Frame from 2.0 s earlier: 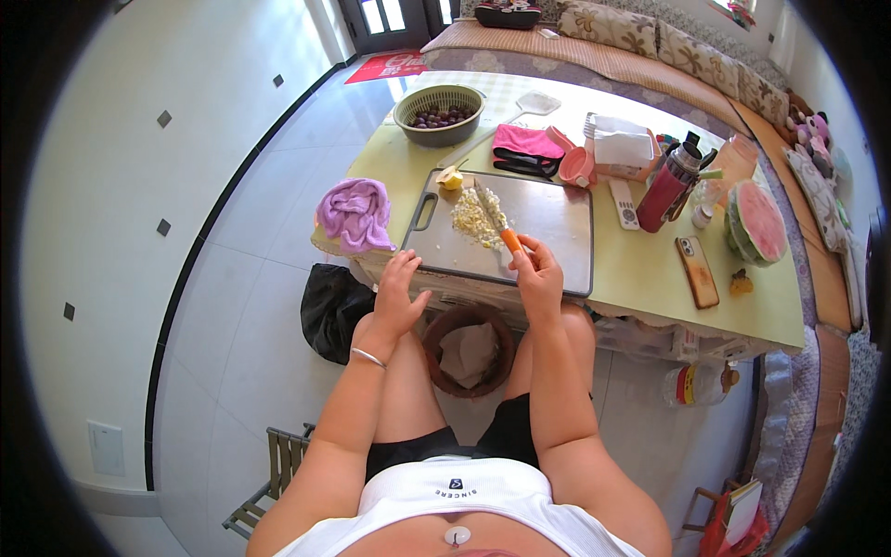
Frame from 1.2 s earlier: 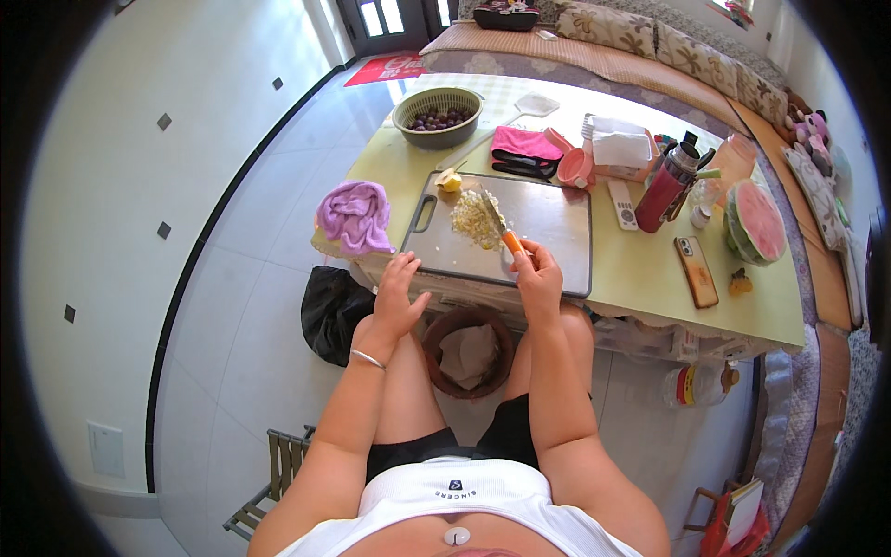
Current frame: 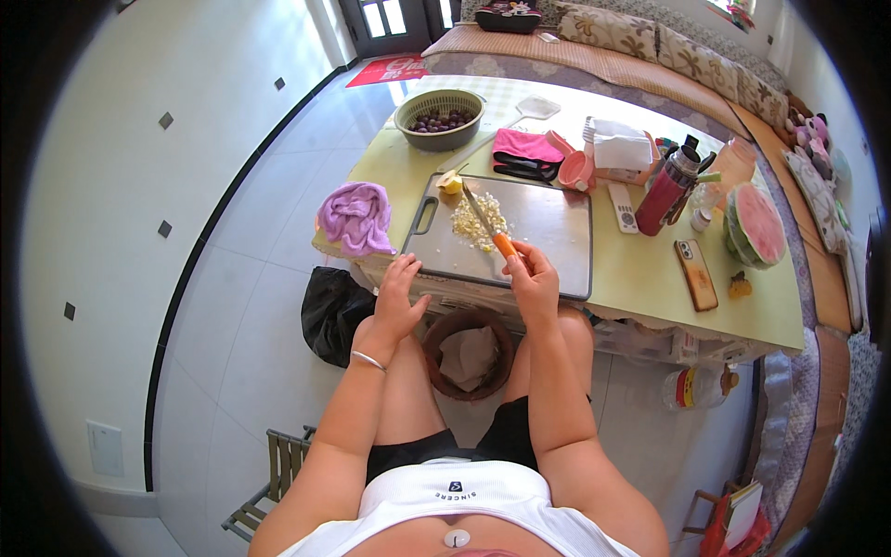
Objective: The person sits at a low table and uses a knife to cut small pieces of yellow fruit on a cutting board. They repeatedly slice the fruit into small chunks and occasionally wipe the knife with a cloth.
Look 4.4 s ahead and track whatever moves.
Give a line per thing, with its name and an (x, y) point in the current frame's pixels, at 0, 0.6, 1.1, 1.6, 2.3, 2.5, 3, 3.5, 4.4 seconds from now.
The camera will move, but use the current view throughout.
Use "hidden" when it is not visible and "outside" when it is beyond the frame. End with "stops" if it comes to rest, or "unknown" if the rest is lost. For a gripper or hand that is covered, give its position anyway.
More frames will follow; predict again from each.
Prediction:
orange-handled knife: (491, 230) (488, 232) (484, 240) (493, 234) (501, 230) (501, 232) (509, 230) (510, 225) (495, 232)

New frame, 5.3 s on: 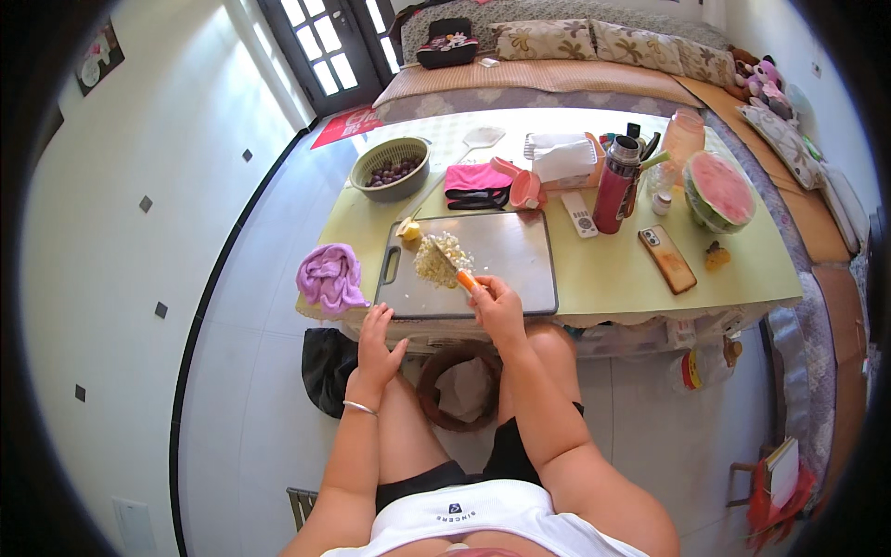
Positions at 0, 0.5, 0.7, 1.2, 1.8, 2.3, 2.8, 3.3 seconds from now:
orange-handled knife: (455, 269) (452, 264) (450, 265) (447, 274) (442, 277) (436, 281) (451, 263) (459, 261)

